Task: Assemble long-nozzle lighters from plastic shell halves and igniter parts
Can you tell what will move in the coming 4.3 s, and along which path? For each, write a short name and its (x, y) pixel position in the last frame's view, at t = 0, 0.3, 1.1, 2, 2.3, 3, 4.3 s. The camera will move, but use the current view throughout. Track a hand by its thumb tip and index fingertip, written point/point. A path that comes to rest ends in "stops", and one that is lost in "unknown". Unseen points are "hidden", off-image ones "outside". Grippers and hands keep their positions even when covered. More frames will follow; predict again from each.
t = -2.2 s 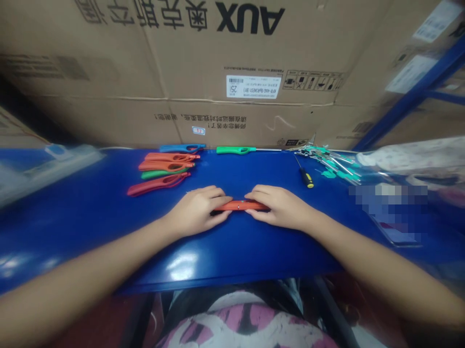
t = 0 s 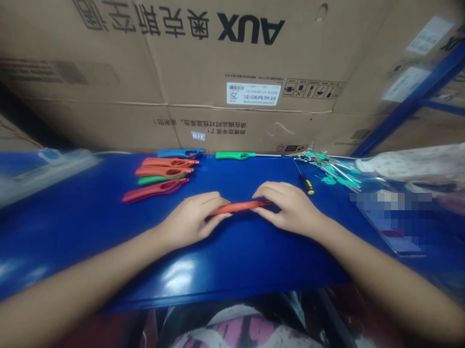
black and yellow screwdriver: (306, 184) (306, 184) (306, 184) (306, 184) (306, 184) (306, 184) (302, 175)
left hand: (228, 215)/(231, 208) (228, 218)/(230, 209) (229, 210)/(232, 206) (231, 211)/(232, 208) (231, 204)/(220, 218) (231, 223)/(233, 211) (224, 220)/(231, 209)
right hand: (253, 208)/(255, 201) (260, 204)/(263, 206) (278, 192)/(274, 183) (260, 205)/(259, 202) (262, 203)/(259, 199) (260, 208)/(261, 208) (300, 185)/(301, 175)

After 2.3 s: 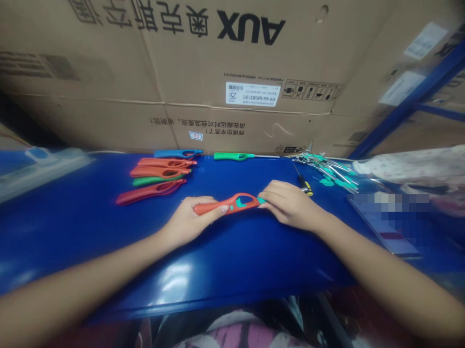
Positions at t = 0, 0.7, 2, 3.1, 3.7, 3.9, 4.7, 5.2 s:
orange long-nozzle lighter with green trigger: (231, 205) (236, 216) (241, 213) (256, 226) (262, 220) stops
black and yellow screwdriver: (304, 185) (304, 185) (301, 177) (254, 171) (283, 176) (280, 177) (272, 182) (271, 184)
left hand: (230, 207)/(218, 221) (230, 226)/(231, 213) (222, 223)/(229, 211) (238, 241)/(246, 228) (249, 234)/(253, 217) (247, 229)/(248, 210) (244, 226)/(244, 226) (246, 230)/(246, 228)
right hand: (261, 205)/(258, 202) (259, 210)/(259, 211) (299, 187)/(299, 177) (258, 155)/(261, 162) (292, 147)/(281, 165) (288, 150)/(277, 169) (284, 155)/(273, 172) (279, 160)/(273, 174)

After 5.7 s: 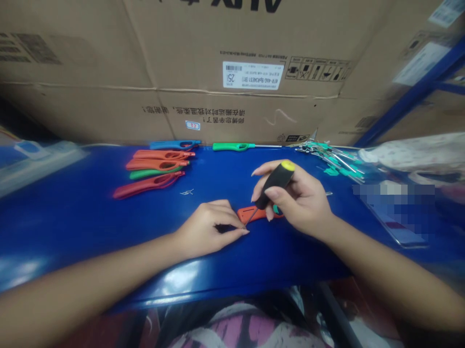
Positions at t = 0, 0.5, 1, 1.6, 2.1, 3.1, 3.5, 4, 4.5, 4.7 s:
orange long-nozzle lighter with green trigger: (254, 214) (272, 212) (271, 211) (259, 211) (257, 211) (257, 212) (259, 211) stops
black and yellow screwdriver: (272, 187) (268, 204) (270, 193) (274, 170) (263, 179) (260, 183) (259, 179) (256, 183) (255, 184) (255, 180)
left hand: (248, 232)/(251, 235) (247, 231)/(249, 233) (249, 235)/(250, 234) (245, 227)/(249, 205) (243, 223)/(250, 207) (244, 223)/(249, 209) (244, 224)/(249, 207) (245, 223)/(250, 211) (246, 223)/(253, 211) (246, 223)/(253, 213)
right hand: (266, 187)/(257, 176) (257, 229)/(265, 184) (262, 217)/(270, 164) (265, 192)/(277, 140) (257, 200)/(263, 157) (253, 204)/(257, 159) (258, 196)/(257, 149) (253, 194)/(242, 169) (247, 187)/(242, 164) (258, 176)/(237, 160)

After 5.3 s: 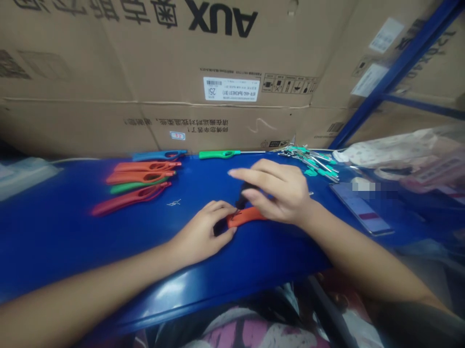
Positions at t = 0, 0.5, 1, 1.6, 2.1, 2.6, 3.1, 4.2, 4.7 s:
black and yellow screwdriver: (243, 196) (235, 185) (240, 190) (238, 190) (241, 189) (238, 182) (238, 188) (235, 192) (239, 192)
right hand: (241, 194)/(228, 177) (246, 183)/(219, 164) (236, 196)/(227, 175) (242, 187)/(219, 169) (233, 200)/(226, 178) (245, 175)/(225, 156) (238, 184)/(222, 168) (240, 188)/(221, 173) (234, 197)/(226, 181)

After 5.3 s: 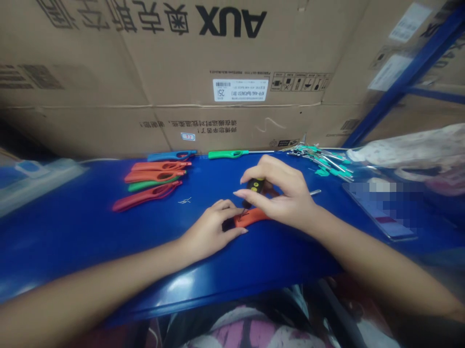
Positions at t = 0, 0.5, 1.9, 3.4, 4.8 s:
orange long-nozzle lighter with green trigger: (255, 216) (255, 216) (252, 217) (229, 162) (228, 161)
black and yellow screwdriver: (253, 190) (247, 187) (247, 190) (302, 157) (311, 170)
left hand: (246, 229)/(249, 211) (247, 229)/(249, 214) (247, 229)/(249, 215) (219, 167)/(221, 164) (166, 173)/(159, 172)
right hand: (240, 194)/(242, 186) (238, 193)/(236, 175) (240, 197)/(231, 178) (307, 175)/(296, 167) (276, 182)/(265, 176)

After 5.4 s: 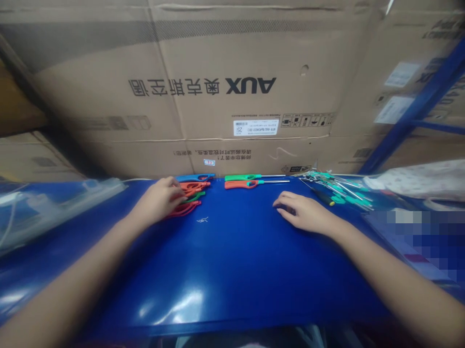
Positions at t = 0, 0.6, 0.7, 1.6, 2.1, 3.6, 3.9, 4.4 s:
orange plastic shell half: (185, 191) (253, 245) (253, 237) (260, 217) (261, 251) (258, 239) stops
orange plastic shell half: (185, 194) (252, 250) (252, 242) (252, 229) (254, 227) (251, 220) stops
left hand: (187, 196)/(184, 200) (253, 256)/(259, 250) (248, 248)/(255, 236) (238, 235)/(241, 216) (243, 236)/(246, 223) (246, 241)/(255, 236) (252, 253)/(258, 237) (248, 248)/(257, 236)
right hand: (281, 210)/(274, 209) (265, 253)/(265, 254) (269, 247)/(270, 246) (279, 214)/(280, 219) (277, 239)/(283, 234) (269, 231)/(267, 228) stops

